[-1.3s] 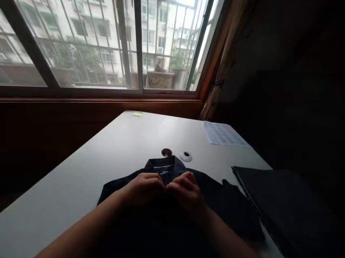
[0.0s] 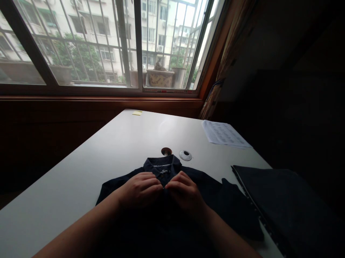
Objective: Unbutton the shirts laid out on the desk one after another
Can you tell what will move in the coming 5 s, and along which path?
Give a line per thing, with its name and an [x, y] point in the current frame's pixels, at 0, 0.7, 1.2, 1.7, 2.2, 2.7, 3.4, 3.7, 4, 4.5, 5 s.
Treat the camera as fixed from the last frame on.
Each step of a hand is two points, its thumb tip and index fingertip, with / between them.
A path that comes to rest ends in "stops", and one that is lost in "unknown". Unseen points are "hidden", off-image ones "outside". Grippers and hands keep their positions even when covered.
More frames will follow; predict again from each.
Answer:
left hand: [160, 194]/[163, 193] [156, 182]/[160, 183] [156, 177]/[158, 178] [150, 167]/[152, 168] [154, 169]/[155, 171] [161, 184]/[167, 174] [162, 184]/[163, 185] [162, 184]/[163, 185] [163, 188]/[163, 187] [162, 184]/[163, 185] [162, 183]/[163, 184]
right hand: [170, 189]/[166, 188] [179, 181]/[174, 177] [176, 178]/[170, 177] [177, 176]/[174, 171] [165, 193]/[168, 194] [171, 184]/[173, 190] [168, 186]/[168, 187] [167, 186]/[166, 187] [167, 185]/[166, 187] [167, 186]/[165, 186] [165, 185]/[163, 190]

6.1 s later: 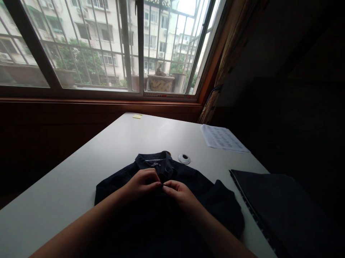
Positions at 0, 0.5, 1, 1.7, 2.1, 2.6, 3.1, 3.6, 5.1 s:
left hand: [162, 185]/[160, 186] [162, 184]/[158, 186] [162, 188]/[156, 189] [163, 191]/[156, 194] [162, 191]/[157, 194] [160, 189]/[159, 192] [160, 189]/[160, 191] [160, 188]/[161, 191] [162, 193]/[161, 193]

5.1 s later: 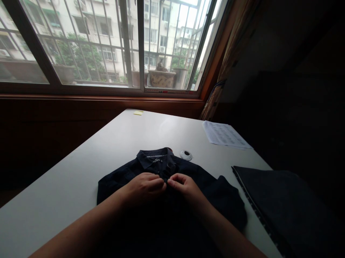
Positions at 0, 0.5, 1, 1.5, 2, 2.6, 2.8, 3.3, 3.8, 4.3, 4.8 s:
left hand: [164, 189]/[164, 189] [161, 183]/[163, 183] [163, 182]/[167, 179] [163, 182]/[166, 182] [165, 182]/[167, 182] [165, 184]/[165, 185] [165, 183]/[164, 185] [163, 184]/[163, 185] stops
right hand: [167, 181]/[169, 184] [166, 183]/[166, 184] [165, 186]/[163, 184] [164, 188]/[162, 184] [167, 187]/[164, 182] [165, 188]/[163, 184] [165, 189]/[162, 184] [164, 187]/[161, 186] [167, 183]/[165, 186] [168, 181]/[166, 180] [168, 180]/[167, 179]

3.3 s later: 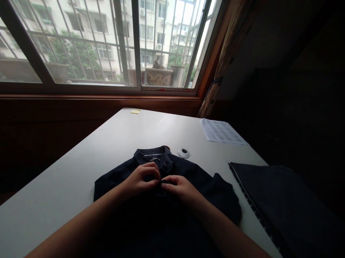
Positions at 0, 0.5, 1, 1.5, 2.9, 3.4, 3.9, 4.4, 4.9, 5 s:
right hand: [161, 186]/[158, 184] [164, 182]/[162, 184] [165, 180]/[164, 179] [165, 178]/[164, 177] [166, 179]/[168, 180] [167, 179]/[168, 179] [167, 178]/[169, 180] [166, 178]/[169, 179] [165, 181]/[166, 179] [165, 181]/[165, 179]

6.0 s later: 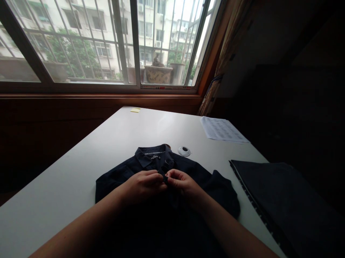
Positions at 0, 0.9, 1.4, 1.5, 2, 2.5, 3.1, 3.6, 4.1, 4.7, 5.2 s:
left hand: [165, 188]/[164, 187] [163, 183]/[158, 183] [163, 182]/[161, 184] [162, 182]/[161, 185] [164, 185]/[163, 186] [164, 184]/[161, 186] [162, 184]/[161, 185] [161, 186]/[162, 185] [160, 188]/[162, 186] [158, 179]/[154, 183] [157, 174]/[152, 179]
right hand: [168, 179]/[169, 179] [165, 178]/[167, 178] [167, 180]/[168, 180] [167, 180]/[168, 180] [167, 181]/[168, 180] [168, 180]/[170, 180] [168, 184]/[169, 175] [169, 185]/[176, 178] [168, 186]/[176, 177] [172, 175]/[178, 172] [177, 171]/[175, 169]

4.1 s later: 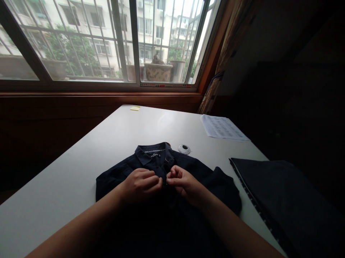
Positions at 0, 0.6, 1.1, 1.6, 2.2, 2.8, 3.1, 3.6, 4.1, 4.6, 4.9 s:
dark navy collared shirt: [162, 206] [162, 205] [162, 205] [162, 207] [164, 215] [166, 215] [167, 211] [166, 205] [166, 207] stops
left hand: [160, 185]/[162, 184] [158, 176]/[155, 181] [157, 171]/[152, 177] [159, 166]/[155, 168] [175, 196]/[175, 194] [170, 188]/[172, 183] [172, 191]/[174, 188] [173, 191]/[172, 190] stops
right hand: [168, 183]/[176, 175] [172, 172]/[178, 169] [177, 169]/[175, 167] [172, 185]/[170, 185] [187, 180]/[182, 182] [179, 190]/[176, 192] [183, 188]/[182, 191] [184, 193]/[182, 192] [179, 197]/[181, 183] [182, 202]/[181, 193] [179, 195]/[178, 197]

